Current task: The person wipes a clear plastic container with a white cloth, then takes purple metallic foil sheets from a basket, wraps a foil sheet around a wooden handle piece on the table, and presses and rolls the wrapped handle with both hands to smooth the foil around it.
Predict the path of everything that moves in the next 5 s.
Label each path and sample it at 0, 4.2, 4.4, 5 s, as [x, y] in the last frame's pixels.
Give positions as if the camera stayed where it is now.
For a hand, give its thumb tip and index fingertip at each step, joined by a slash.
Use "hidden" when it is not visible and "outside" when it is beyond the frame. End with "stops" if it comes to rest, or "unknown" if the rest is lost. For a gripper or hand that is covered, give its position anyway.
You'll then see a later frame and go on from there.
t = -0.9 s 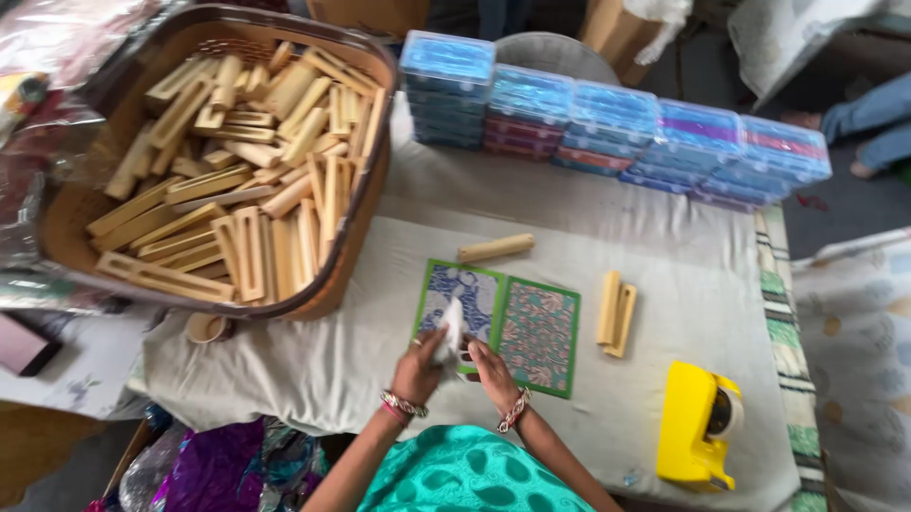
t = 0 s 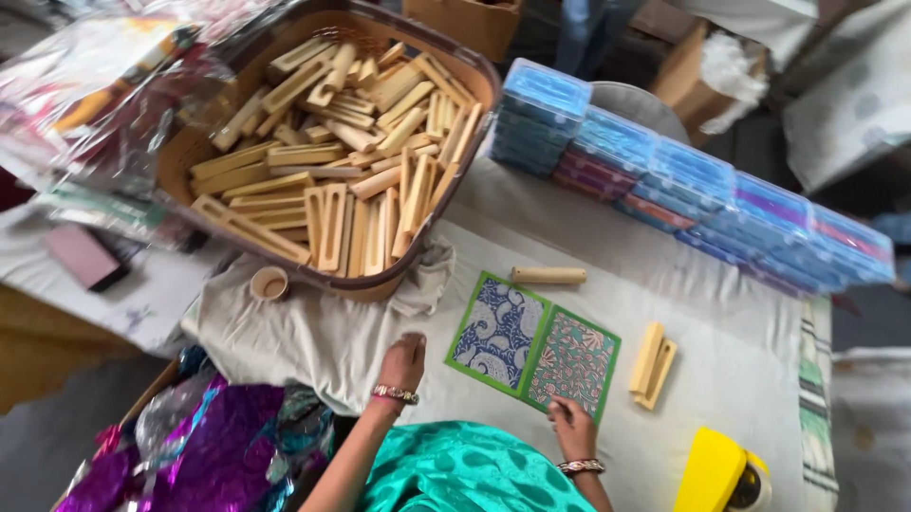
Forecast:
left hand: [425, 343]/[418, 334] [341, 213]/[334, 217] [336, 219]/[331, 226] [347, 220]/[346, 219]
right hand: [553, 404]/[551, 398] outside outside outside/[729, 501]

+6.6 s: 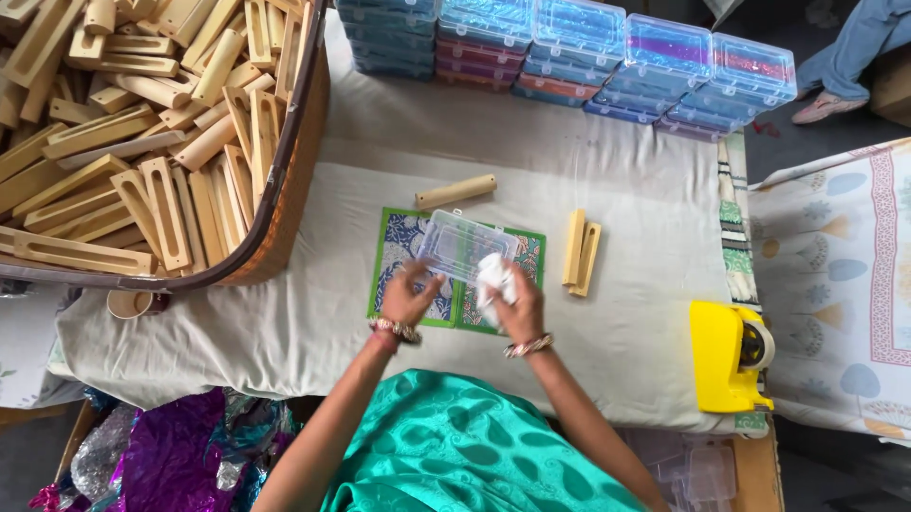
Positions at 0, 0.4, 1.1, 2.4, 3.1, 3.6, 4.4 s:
white cloth: [494, 282] [495, 258] [442, 258] [460, 240] [497, 246] [521, 273] [503, 295]
clear plastic hinged container: [464, 250] [464, 263] [477, 264] [470, 263] [469, 263] [472, 263] [445, 266]
left hand: [443, 280]/[435, 263] [452, 299]/[421, 248] [453, 290]/[426, 226] [453, 300]/[427, 227] [451, 301]/[428, 229] [451, 301]/[428, 230] [455, 271]/[409, 243]
right hand: [484, 292]/[498, 265] [491, 265]/[503, 232] [445, 274]/[444, 238] [456, 254]/[465, 221] [494, 264]/[501, 231] [519, 286]/[531, 258] [501, 293]/[501, 274]

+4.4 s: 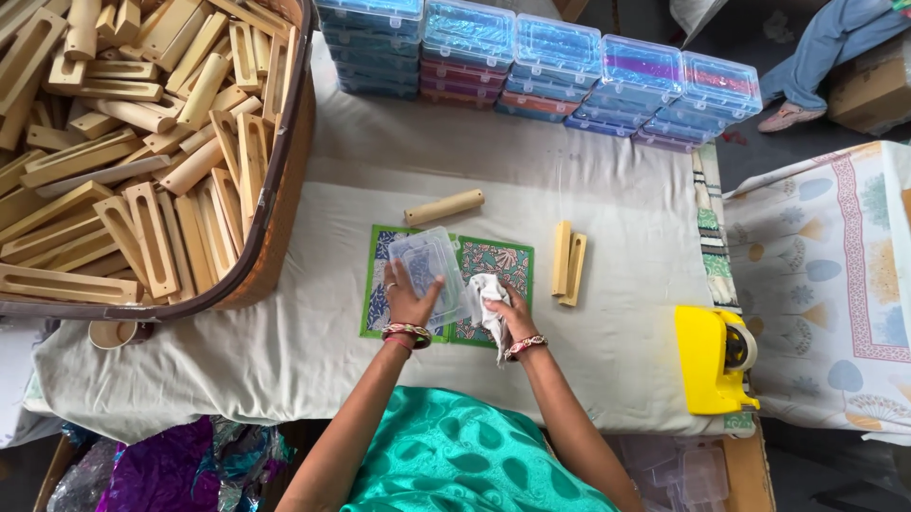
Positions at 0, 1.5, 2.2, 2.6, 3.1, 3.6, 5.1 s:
white cloth: [490, 303] [423, 273] [476, 266] [480, 255] [441, 278] [491, 247] [477, 285]
clear plastic hinged container: [431, 277] [469, 272] [465, 292] [463, 292] [472, 277] [469, 292] [435, 270]
left hand: [441, 281]/[394, 256] [393, 252]/[426, 238] [398, 262]/[431, 243] [406, 264]/[437, 246] [413, 258]/[439, 243] [411, 264]/[445, 247] [412, 262]/[413, 245]
right hand: [488, 302]/[487, 283] [425, 298]/[425, 273] [465, 264]/[488, 231] [475, 262]/[485, 236] [437, 293]/[440, 262] [492, 254]/[489, 243] [474, 295]/[471, 276]

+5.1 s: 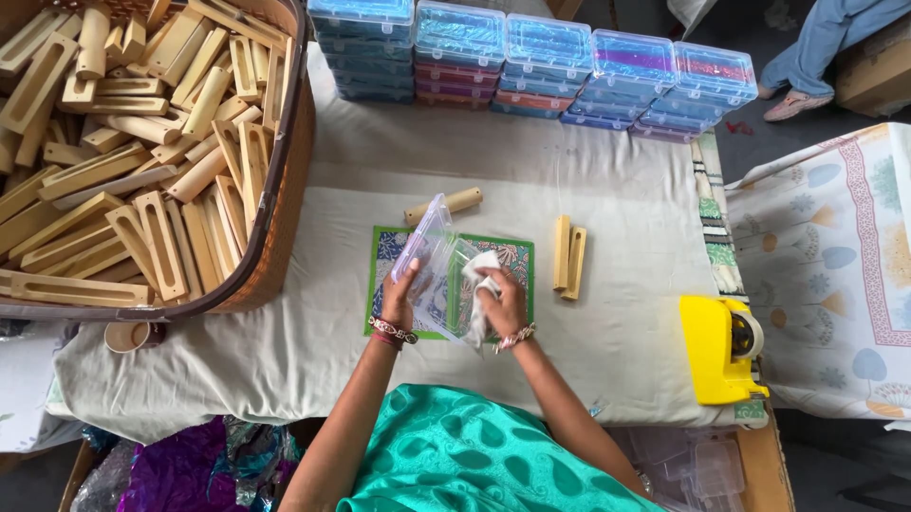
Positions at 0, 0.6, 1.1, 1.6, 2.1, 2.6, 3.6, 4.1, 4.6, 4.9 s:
white cloth: [481, 284] [444, 295] [470, 300] [465, 278] [446, 307] [476, 262] [469, 272] [435, 307] [494, 278] [473, 248]
clear plastic hinged container: [438, 270] [451, 256] [438, 251] [421, 235] [467, 259] [468, 275] [464, 280] [456, 248] [443, 248] [453, 262]
left hand: [415, 263]/[418, 247] [426, 274]/[442, 275] [425, 272]/[436, 270] [409, 264]/[428, 257] [446, 272]/[444, 264] [445, 295]/[449, 273] [438, 301]/[439, 273] [432, 267]/[430, 273] [425, 268]/[435, 258] [437, 281]/[437, 285]
right hand: [478, 294]/[475, 276] [447, 321]/[439, 305] [463, 278]/[468, 252] [467, 266]/[470, 240] [444, 342]/[427, 311] [474, 303]/[470, 281] [456, 289]/[467, 269] [429, 322]/[423, 287] [458, 303]/[456, 269] [467, 288]/[465, 257]

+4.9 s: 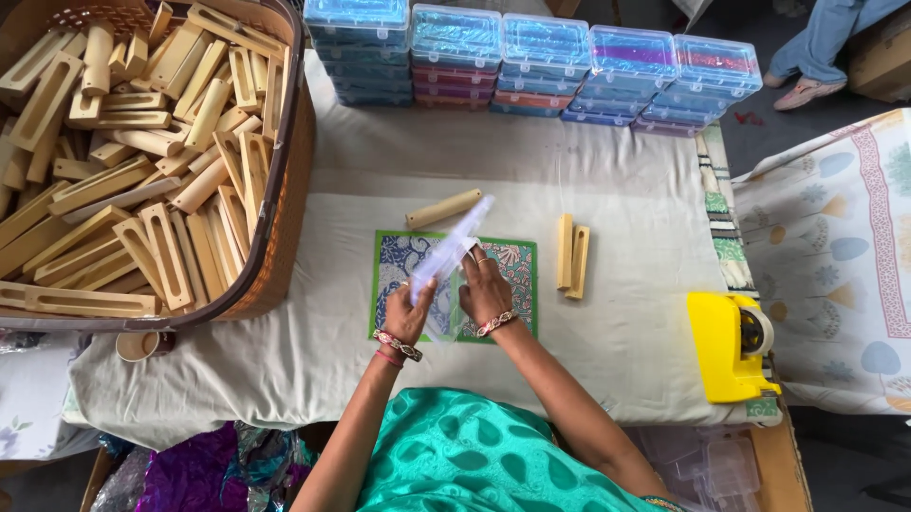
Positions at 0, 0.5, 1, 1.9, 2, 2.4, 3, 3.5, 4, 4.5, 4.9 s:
white cloth: [468, 249] [455, 328] [534, 301] [431, 272] [436, 252] [451, 243] [484, 263] [480, 265] [484, 275] [527, 284] [466, 284]
clear plastic hinged container: [448, 263] [450, 261] [447, 288] [426, 287] [420, 289] [421, 288] [458, 274] [459, 285] [460, 282] [484, 280] [489, 280]
left hand: [433, 283]/[433, 287] [424, 291]/[428, 269] [409, 316]/[420, 268] [408, 318]/[378, 287] [407, 319]/[378, 288] [410, 322]/[383, 290] [462, 293]/[445, 259] [463, 298]/[449, 277] [465, 299]/[448, 274] [479, 301]/[471, 258] [467, 308]/[456, 281]
right hand: [464, 289]/[460, 258] [436, 347]/[431, 320] [542, 301]/[543, 276] [432, 293]/[414, 282] [436, 265]/[426, 245] [438, 255]/[438, 235] [485, 265]/[490, 249] [479, 278]/[482, 262] [494, 265]/[494, 252] [562, 270]/[554, 264] [482, 313]/[464, 287]

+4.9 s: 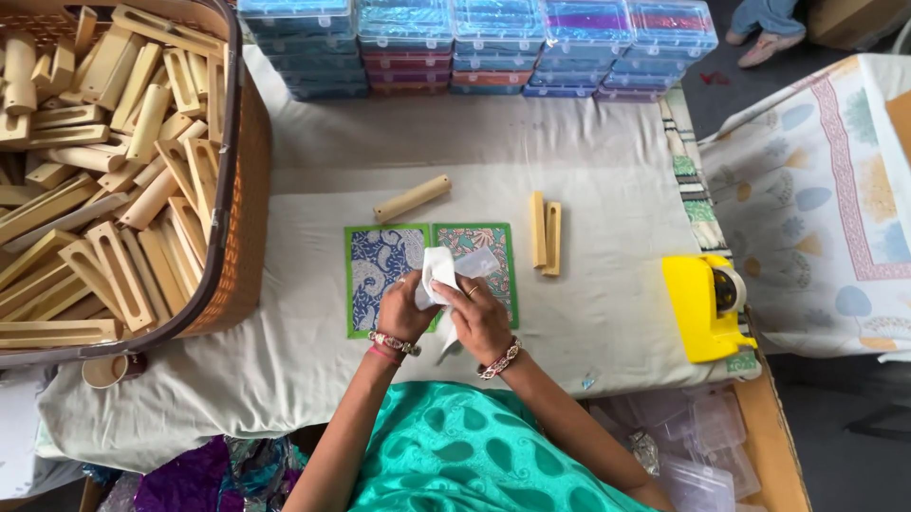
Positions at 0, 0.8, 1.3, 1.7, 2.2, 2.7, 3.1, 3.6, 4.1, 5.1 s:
white cloth: [438, 279] [421, 287] [501, 267] [468, 313] [475, 279] [459, 253] [446, 262] [431, 303] [462, 240] [410, 273]
clear plastic hinged container: [464, 272] [465, 280] [440, 288] [413, 273] [429, 277] [421, 261] [419, 252] [399, 251] [445, 268] [411, 293]
left hand: [444, 302]/[430, 276] [433, 314]/[421, 293] [424, 306]/[410, 285] [373, 275]/[378, 268] [391, 280]/[404, 274] [383, 284]/[398, 275] [380, 278]/[398, 268] [361, 278]/[381, 272] [420, 296]/[444, 301] [370, 313]/[386, 311]
right hand: [457, 306]/[436, 282] [441, 307]/[423, 295] [518, 254]/[508, 237] [481, 274]/[473, 256] [477, 238]/[461, 228] [448, 272]/[452, 247] [437, 282]/[435, 260] [432, 331]/[419, 312] [447, 279]/[457, 247] [414, 308]/[404, 283]

